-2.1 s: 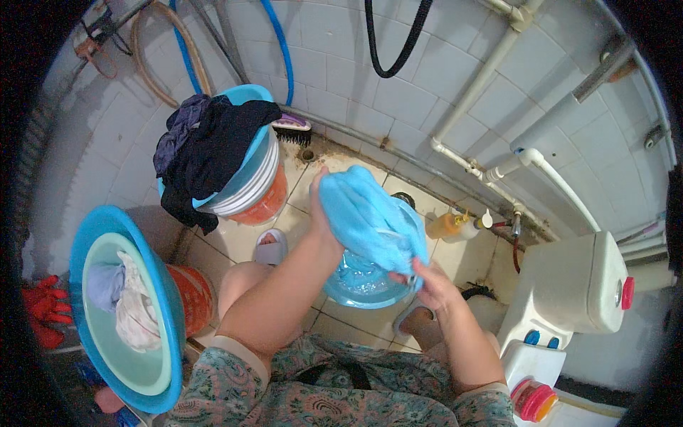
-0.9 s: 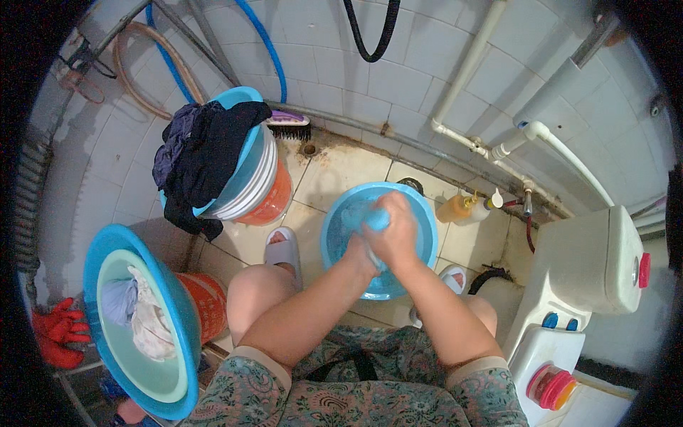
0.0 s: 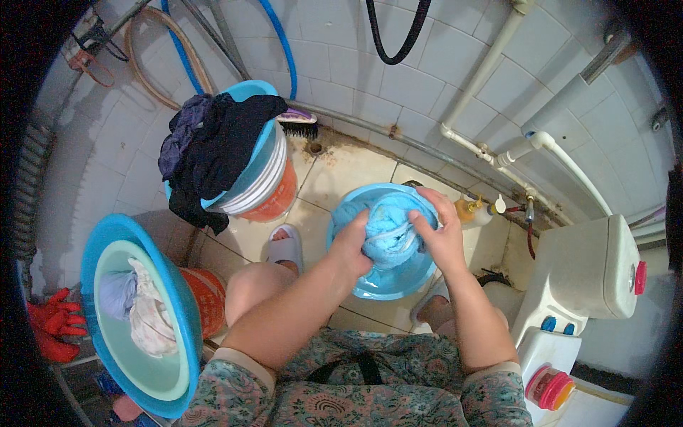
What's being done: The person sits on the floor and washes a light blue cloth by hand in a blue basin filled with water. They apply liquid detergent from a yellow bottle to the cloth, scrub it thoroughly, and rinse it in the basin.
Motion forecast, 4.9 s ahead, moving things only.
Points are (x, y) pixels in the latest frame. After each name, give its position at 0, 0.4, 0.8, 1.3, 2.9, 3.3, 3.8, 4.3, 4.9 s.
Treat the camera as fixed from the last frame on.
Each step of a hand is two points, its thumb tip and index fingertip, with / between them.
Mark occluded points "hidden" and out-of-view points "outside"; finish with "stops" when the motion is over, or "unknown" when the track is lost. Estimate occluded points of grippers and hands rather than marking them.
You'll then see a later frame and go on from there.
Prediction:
light blue cloth: (393, 230) (403, 248) (413, 250) (397, 232) (412, 251) (397, 271) (398, 247) (405, 249) (391, 269)
left hand: (378, 208)/(393, 211) (394, 227)/(399, 239) (411, 223)/(413, 232) (387, 184)/(400, 195) (410, 217)/(420, 224) (404, 217)/(415, 220) (395, 204)/(403, 214) (406, 221)/(415, 230) (398, 216)/(410, 225)
right hand: (412, 214)/(417, 197) (420, 216)/(420, 218) (443, 217)/(440, 221) (420, 200)/(414, 208) (415, 193)/(421, 212) (391, 210)/(405, 226) (407, 204)/(407, 221) (405, 199)/(414, 218) (385, 222)/(397, 236)

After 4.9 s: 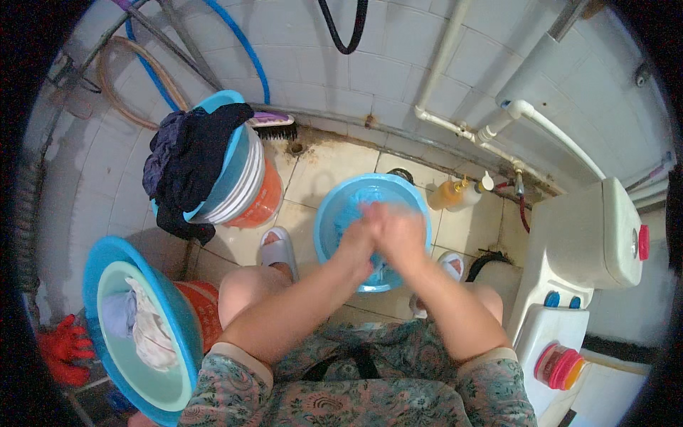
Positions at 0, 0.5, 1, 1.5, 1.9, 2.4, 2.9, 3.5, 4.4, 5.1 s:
light blue cloth: (374, 259) (389, 234) (371, 229) (390, 225) (394, 227) (390, 245) (371, 212) (394, 230) (376, 240) (392, 247)
left hand: (375, 204)/(390, 213) (377, 198)/(393, 209) (356, 189)/(372, 194) (380, 214)/(380, 203) (379, 206)/(379, 208) (377, 205)/(400, 217) (375, 215)/(391, 219) (380, 197)/(388, 209) (374, 208)/(386, 217) (395, 224)/(400, 221)
right hand: (359, 212)/(375, 225) (409, 178)/(410, 197) (386, 206)/(380, 213) (408, 206)/(404, 179) (421, 192)/(424, 196) (381, 203)/(389, 212) (362, 211)/(375, 220) (406, 185)/(407, 203) (373, 203)/(374, 189) (451, 208)/(456, 197)

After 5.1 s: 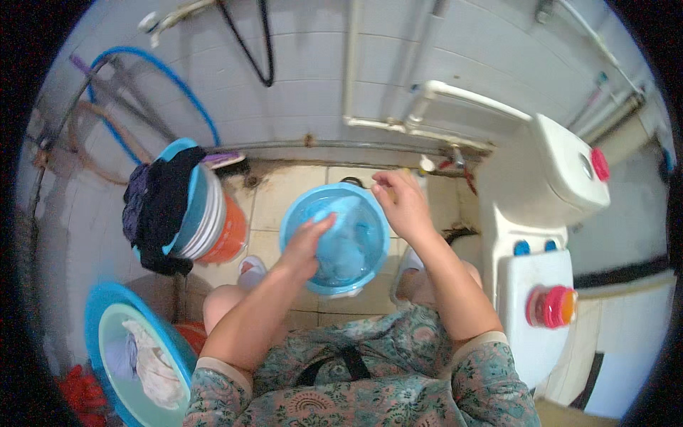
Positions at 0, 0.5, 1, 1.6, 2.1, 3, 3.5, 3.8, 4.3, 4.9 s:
light blue cloth: (339, 237) (349, 249) (348, 250) (340, 244) (330, 252) (335, 238) (324, 241) (335, 243) (339, 244) (324, 243)
yellow soap bar: (568, 306) (568, 306) (567, 296) (596, 259) (360, 207) (357, 191) (520, 216) (597, 296) (573, 301) (567, 303)
left hand: (334, 215)/(342, 214) (334, 219)/(343, 219) (336, 218)/(345, 219) (326, 218)/(338, 216) (327, 228)/(332, 208) (327, 235)/(333, 207) (303, 226)/(316, 214) (311, 228)/(322, 218) (317, 227)/(327, 216) (297, 228)/(312, 219)
right hand: (378, 187)/(380, 178) (580, 282)/(584, 278) (562, 298)/(573, 292) (612, 263)/(600, 250) (372, 198)/(378, 188) (354, 190)/(374, 173) (526, 211)/(543, 193) (597, 290)/(613, 281) (575, 293)/(591, 283) (347, 211)/(340, 208)

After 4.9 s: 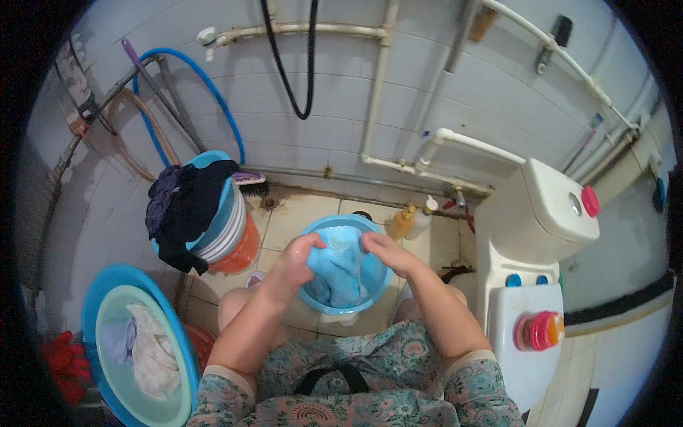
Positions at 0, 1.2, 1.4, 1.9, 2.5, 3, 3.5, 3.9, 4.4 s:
light blue cloth: (338, 262) (345, 250) (341, 255) (323, 249) (349, 255) (351, 263) (359, 262) (320, 251) (325, 255)
left hand: (317, 245)/(330, 240) (321, 220)/(335, 230) (315, 216)/(330, 224) (340, 233)/(355, 237) (339, 227)/(357, 240) (353, 236)/(364, 240) (352, 245)/(361, 251) (343, 229)/(356, 240) (355, 242)/(360, 245)
right hand: (363, 235)/(356, 233) (361, 209)/(352, 221) (344, 228)/(342, 235) (333, 236)/(344, 242) (348, 219)/(356, 234) (344, 230)/(354, 239) (342, 225)/(359, 231) (336, 235)/(347, 245) (333, 228)/(347, 236)

